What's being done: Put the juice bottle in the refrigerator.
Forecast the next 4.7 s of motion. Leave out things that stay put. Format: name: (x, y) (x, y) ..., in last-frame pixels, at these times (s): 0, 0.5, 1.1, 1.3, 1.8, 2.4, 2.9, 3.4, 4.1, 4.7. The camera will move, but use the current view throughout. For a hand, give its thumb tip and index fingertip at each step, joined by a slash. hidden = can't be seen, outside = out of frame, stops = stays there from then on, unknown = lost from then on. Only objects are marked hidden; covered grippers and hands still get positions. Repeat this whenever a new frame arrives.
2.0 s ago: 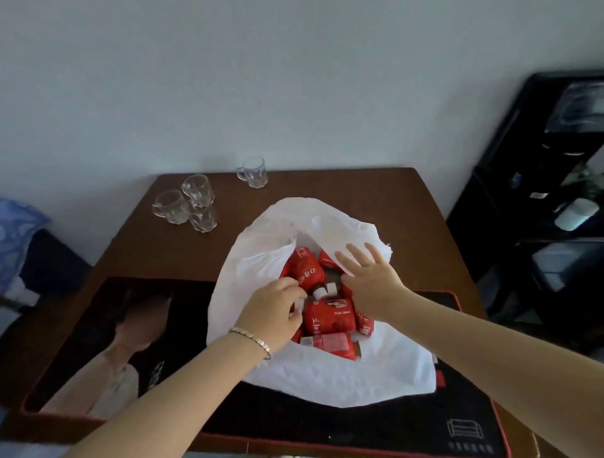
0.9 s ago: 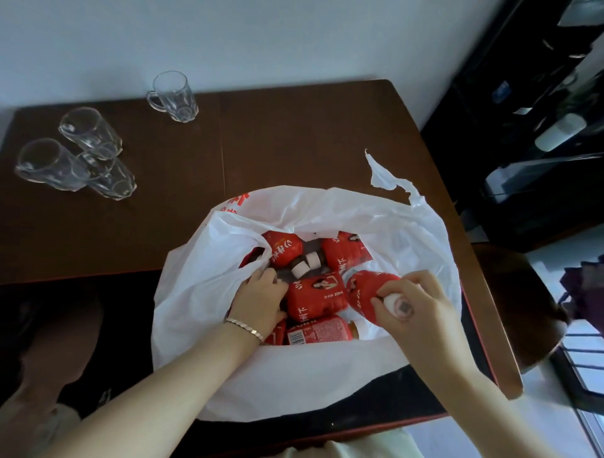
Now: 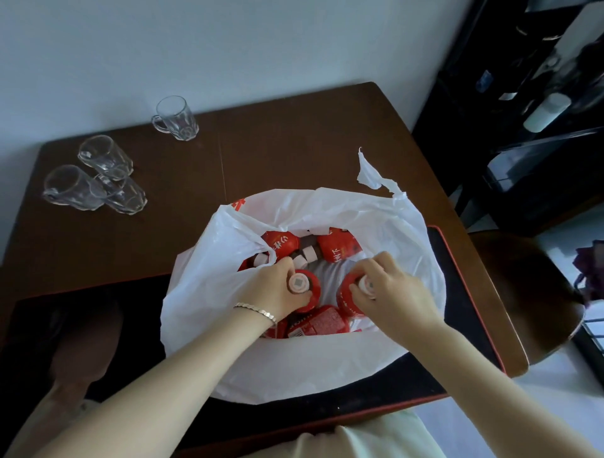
red juice bottle: (355, 294) hidden hidden hidden (406, 321) (438, 353) (445, 412) hidden hidden hidden
red juice bottle: (303, 288) (308, 287) (301, 291) (301, 283) (386, 265) (389, 302) (400, 310) hidden hidden hidden
red juice bottle: (321, 324) (321, 324) (321, 324) (321, 324) (330, 328) (313, 317) (321, 287) outside hidden hidden
left hand: (312, 290)/(292, 280) (303, 284)/(305, 270) (266, 303)/(295, 274) (271, 295)/(291, 275) (355, 313)/(348, 306) (323, 316)/(308, 306) (345, 286)/(338, 261) unknown
right hand: (348, 275)/(349, 263) (312, 296)/(299, 258) (292, 306)/(299, 275) (301, 287)/(308, 267) (401, 278)/(417, 270) (393, 307)/(411, 303) (405, 320)/(428, 309) unknown

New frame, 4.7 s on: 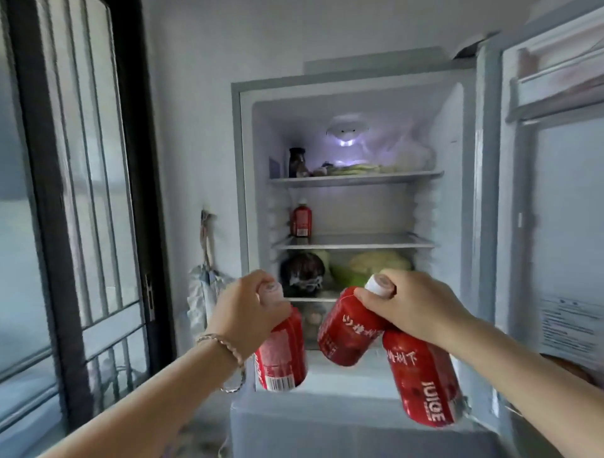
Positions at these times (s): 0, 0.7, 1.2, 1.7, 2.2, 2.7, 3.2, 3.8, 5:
red juice bottle: (422, 373) (367, 234) (356, 227) (349, 224) (339, 220) stops
red juice bottle: (351, 324) (329, 216) (320, 216) (322, 218) (321, 209) (323, 213) (320, 208) (320, 208) (317, 214)
red juice bottle: (279, 342) (302, 225) (295, 216) (295, 216) (295, 216) (295, 216) (300, 225) (343, 220) (351, 214)
left hand: (289, 300)/(283, 289) (307, 200)/(306, 193) (330, 213)/(321, 206) (332, 227)/(336, 202) (323, 223)/(325, 204) (328, 225)/(324, 207) (307, 212)/(292, 187) (353, 214)/(346, 199) (322, 230)/(326, 207)
right hand: (351, 288)/(377, 298) (327, 200)/(342, 204) (343, 184)/(356, 198) (326, 217)/(349, 202) (331, 222)/(344, 213) (333, 228)/(345, 211) (341, 229)/(339, 226) (342, 235)/(338, 214) (347, 228)/(355, 223)

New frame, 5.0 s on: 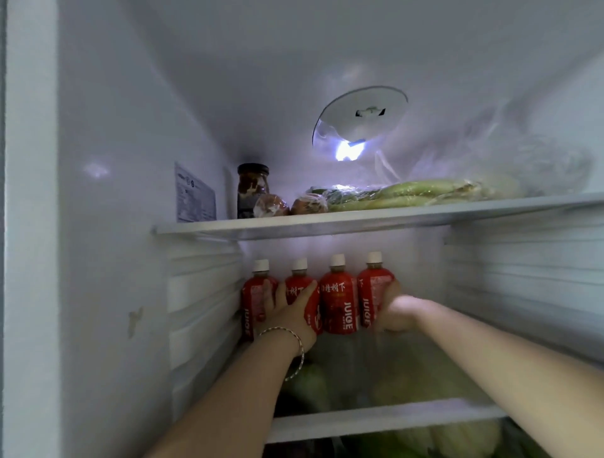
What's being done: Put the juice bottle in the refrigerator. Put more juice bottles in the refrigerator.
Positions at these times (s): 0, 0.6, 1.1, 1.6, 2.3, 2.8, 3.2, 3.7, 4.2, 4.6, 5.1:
red juice bottle: (302, 297) (319, 320) stops
red juice bottle: (376, 293) (419, 314) stops
left hand: (312, 326)/(315, 276) outside unknown
right hand: (365, 320)/(373, 304) outside unknown

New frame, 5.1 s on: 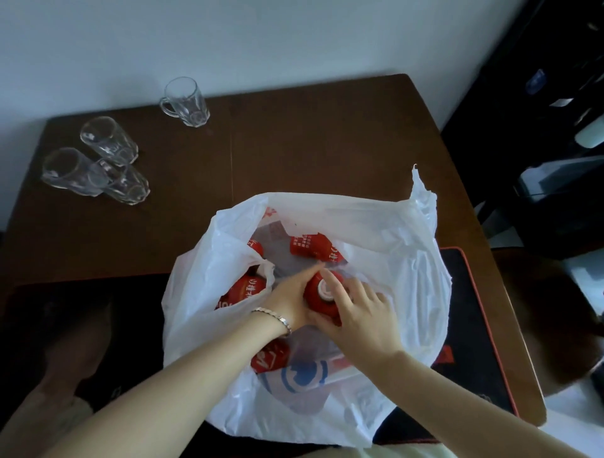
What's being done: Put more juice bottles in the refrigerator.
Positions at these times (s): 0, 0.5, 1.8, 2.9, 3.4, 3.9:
red juice bottle: (344, 313) (345, 334) (355, 346) hidden hidden hidden
red juice bottle: (324, 295) (323, 290) (332, 285) hidden hidden hidden
red juice bottle: (243, 291) (250, 307) (186, 287) hidden hidden hidden
left hand: (324, 310)/(326, 267) (267, 305)/(273, 275) (257, 270)/(229, 251) unknown
right hand: (311, 309)/(325, 274) (325, 291)/(335, 283) (340, 274)/(360, 276) unknown

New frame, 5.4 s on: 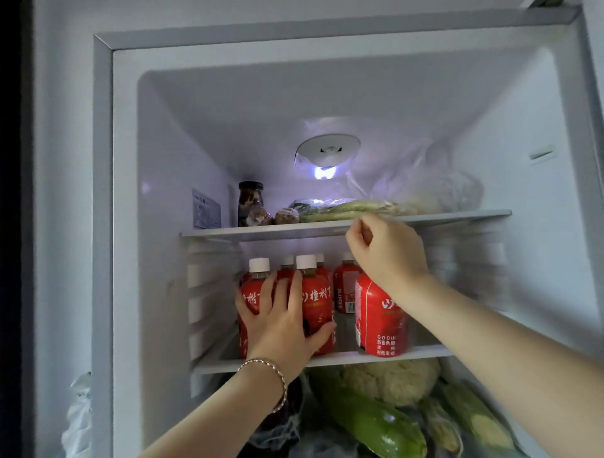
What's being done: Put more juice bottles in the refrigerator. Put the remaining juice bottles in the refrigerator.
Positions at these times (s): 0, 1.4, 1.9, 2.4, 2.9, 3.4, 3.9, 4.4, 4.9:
red juice bottle: (381, 316) (377, 280) (377, 280) (377, 280) (377, 280) hidden hidden hidden hidden
red juice bottle: (311, 307) (308, 306) (291, 301) (286, 296) (287, 297) (287, 297) hidden hidden hidden
red juice bottle: (257, 304) (258, 299) (253, 297) (252, 292) (250, 296) (250, 296) hidden hidden hidden
left hand: (335, 316)/(295, 263) (319, 308)/(295, 267) (260, 304)/(261, 275) (266, 318)/(265, 270) (247, 322)/(261, 285) outside unknown
right hand: (354, 223)/(363, 245) (328, 300)/(331, 265) (282, 317)/(300, 268) (275, 314)/(290, 299) (285, 328)/(291, 317) outside unknown

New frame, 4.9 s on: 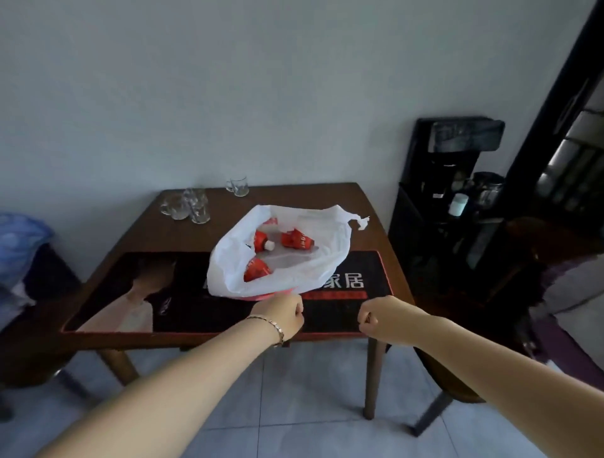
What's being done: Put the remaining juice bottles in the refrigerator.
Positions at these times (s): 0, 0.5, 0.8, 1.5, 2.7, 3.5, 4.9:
white plastic bag: (281, 251) (281, 251) (282, 257) (282, 253) (282, 253) (276, 251) (267, 226)
red juice bottle: (297, 241) (297, 241) (297, 241) (298, 237) (307, 251) hidden (288, 253)
red juice bottle: (261, 242) (261, 242) (261, 242) (261, 242) (295, 244) (285, 243) (274, 238)
red juice bottle: hidden hidden hidden hidden hidden (233, 258) (241, 228)
left hand: (300, 310)/(304, 311) (269, 234)/(277, 226) (273, 225)/(286, 220) (273, 220)/(284, 210) (296, 254)/(303, 236) (230, 244)/(237, 247) (249, 228)/(240, 222)
right hand: (359, 322)/(358, 324) (302, 240)/(298, 221) (319, 229)/(304, 216) (312, 244)/(313, 235) (314, 246)/(315, 245) (285, 243)/(292, 239) (269, 236)/(278, 231)

